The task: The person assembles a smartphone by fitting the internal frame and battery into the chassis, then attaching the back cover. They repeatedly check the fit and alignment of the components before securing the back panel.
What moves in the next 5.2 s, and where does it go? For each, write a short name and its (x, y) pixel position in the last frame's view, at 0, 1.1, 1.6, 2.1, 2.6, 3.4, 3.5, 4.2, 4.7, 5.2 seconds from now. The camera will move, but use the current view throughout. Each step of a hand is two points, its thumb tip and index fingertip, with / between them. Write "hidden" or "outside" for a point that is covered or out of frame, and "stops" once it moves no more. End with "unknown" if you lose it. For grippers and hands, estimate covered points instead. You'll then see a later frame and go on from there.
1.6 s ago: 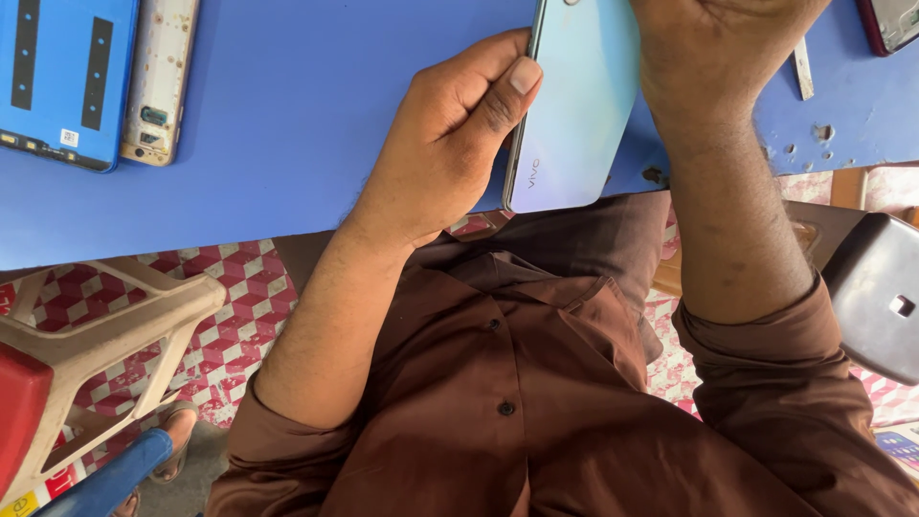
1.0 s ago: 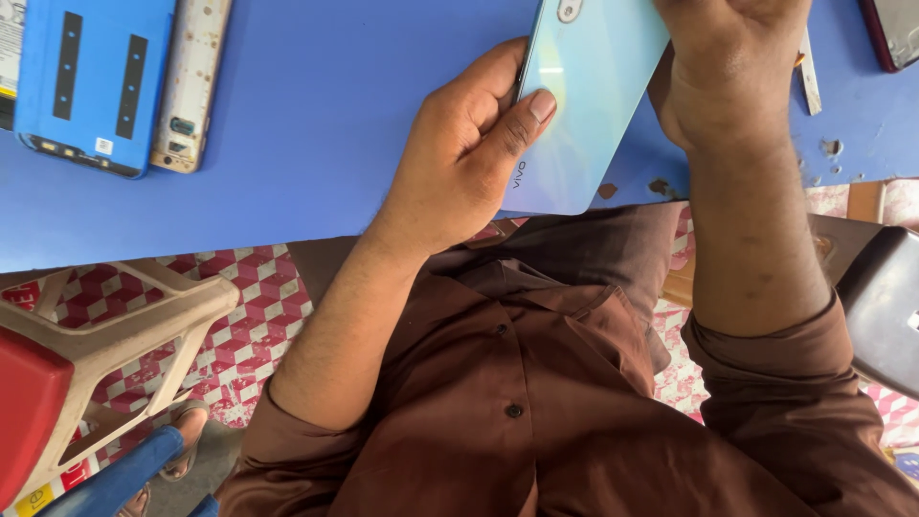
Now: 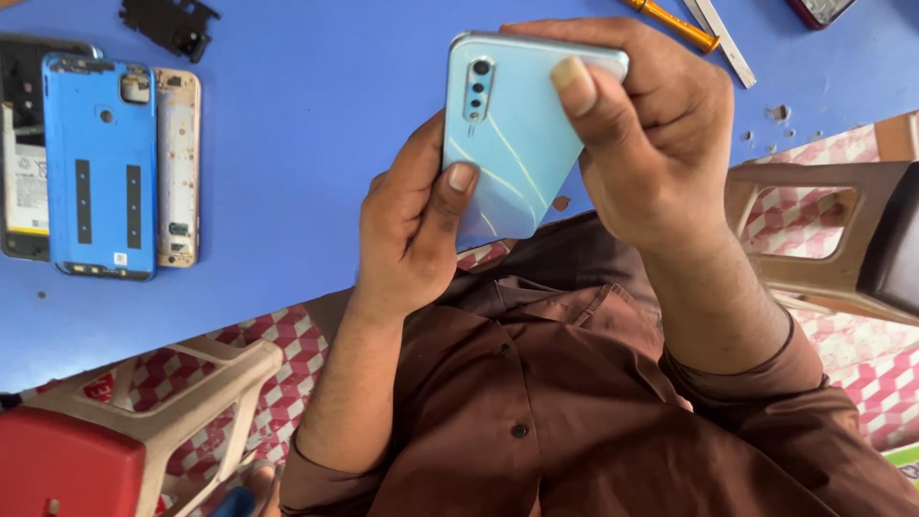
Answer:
light blue Vivo smartphone: (517, 136) (522, 135) (512, 156) (505, 112) (509, 151) (493, 153) (490, 151) (485, 152) (483, 160) (484, 142)
left hand: (463, 168)/(475, 114) (473, 169)/(479, 116) (484, 151)/(490, 88) (434, 109)/(416, 68) (446, 144)/(437, 127) (478, 164)/(464, 139) (476, 163)/(462, 138) (471, 166)/(458, 145) (470, 164)/(458, 146) (465, 155)/(455, 128)
right hand: (572, 77)/(530, 53) (580, 62)/(541, 66) (550, 101)/(534, 29) (560, 95)/(572, 54) (525, 161)/(527, 119) (499, 180)/(512, 126) (486, 169)/(500, 119) (489, 169)/(502, 130) (477, 157)/(499, 138) (516, 156)/(516, 122)

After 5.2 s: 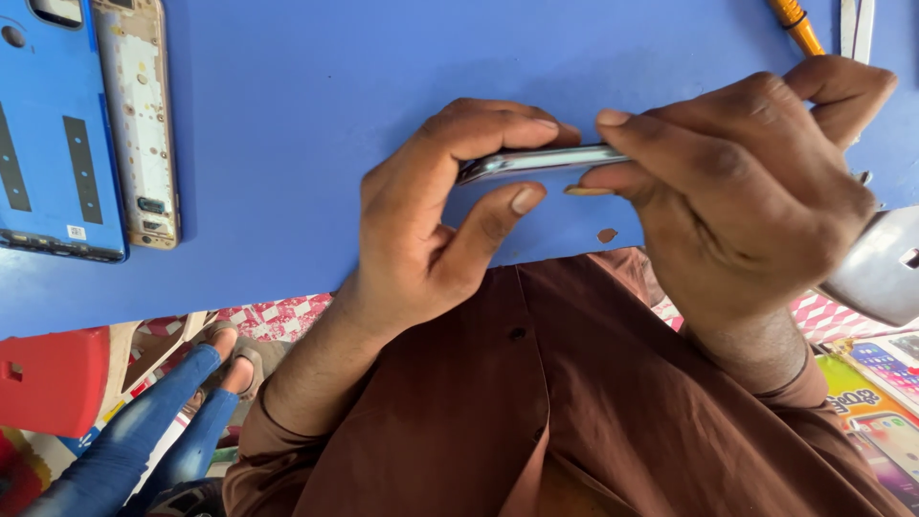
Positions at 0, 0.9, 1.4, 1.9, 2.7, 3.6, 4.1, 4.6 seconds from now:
light blue Vivo smartphone: (567, 159) (563, 187) (571, 175) (572, 214) (583, 204) (580, 196) (603, 171) (626, 192)
left hand: (539, 181)/(535, 139) (553, 193)/(558, 154) (547, 184)/(558, 143) (565, 232)/(576, 174) (559, 196)/(547, 148) (565, 188)/(549, 140) (570, 199)/(557, 131) (582, 238)/(551, 163)
right hand: (600, 178)/(619, 138) (570, 177)/(608, 168) (539, 210)/(602, 156) (548, 210)/(610, 191) (533, 245)/(602, 140) (588, 198)/(631, 141) (623, 134)/(683, 98) (652, 165)/(714, 139)

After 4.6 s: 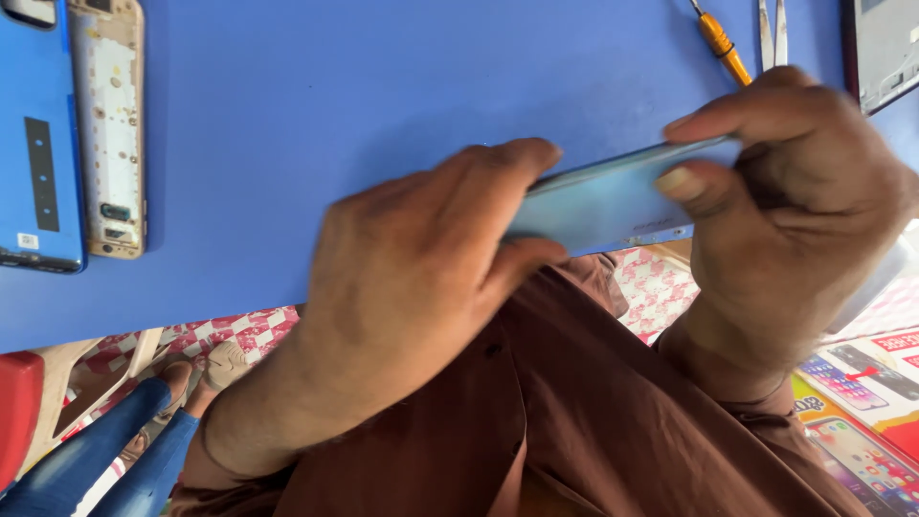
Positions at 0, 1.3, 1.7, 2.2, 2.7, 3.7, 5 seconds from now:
light blue Vivo smartphone: (606, 201) (568, 167) (552, 172) (548, 177) (520, 176) (493, 120) (489, 114)
left hand: (567, 244)/(540, 173) (483, 168)/(485, 127) (455, 155)/(477, 122) (465, 154)/(478, 129) (521, 110)/(510, 57) (449, 75)/(410, 5) (508, 221)/(487, 78)
right hand: (628, 177)/(681, 154) (603, 154)/(650, 120) (597, 151)/(637, 136) (612, 149)/(634, 146) (529, 192)/(554, 101) (498, 188)/(526, 84) (476, 252)/(492, 133)

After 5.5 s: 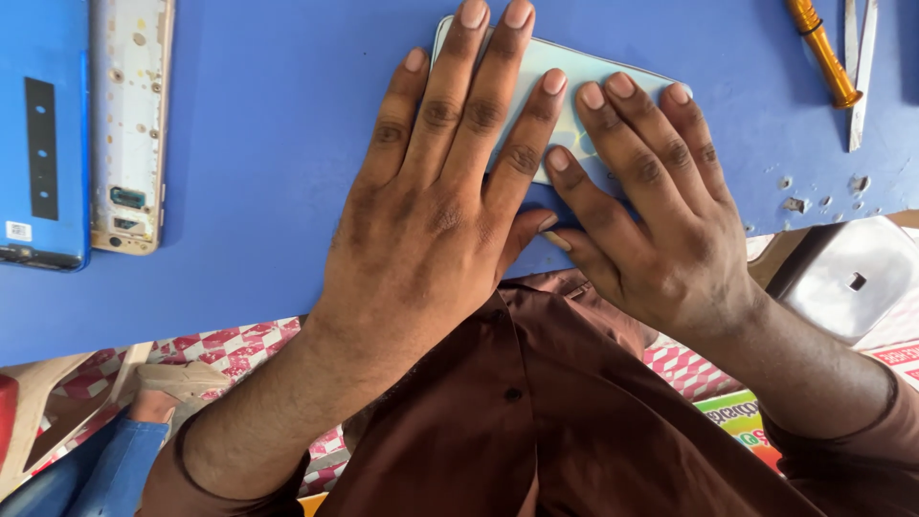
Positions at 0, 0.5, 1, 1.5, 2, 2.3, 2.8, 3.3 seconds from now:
light blue Vivo smartphone: (553, 109) (554, 105) (562, 102) (577, 102) (580, 111) (596, 116) (600, 123) (574, 122)
left hand: (569, 197)/(556, 69) (567, 166)/(556, 77) (577, 170)/(571, 65) (563, 154)/(566, 68) (568, 154)/(545, 48) (572, 167)/(545, 53) (555, 139)/(514, 37) (607, 203)/(607, 116)
right hand: (540, 230)/(550, 151) (732, 182)/(750, 135) (682, 188)/(677, 173) (748, 178)/(718, 138) (732, 184)/(709, 135) (628, 215)/(725, 72) (607, 166)/(674, 68) (593, 157)/(661, 58)

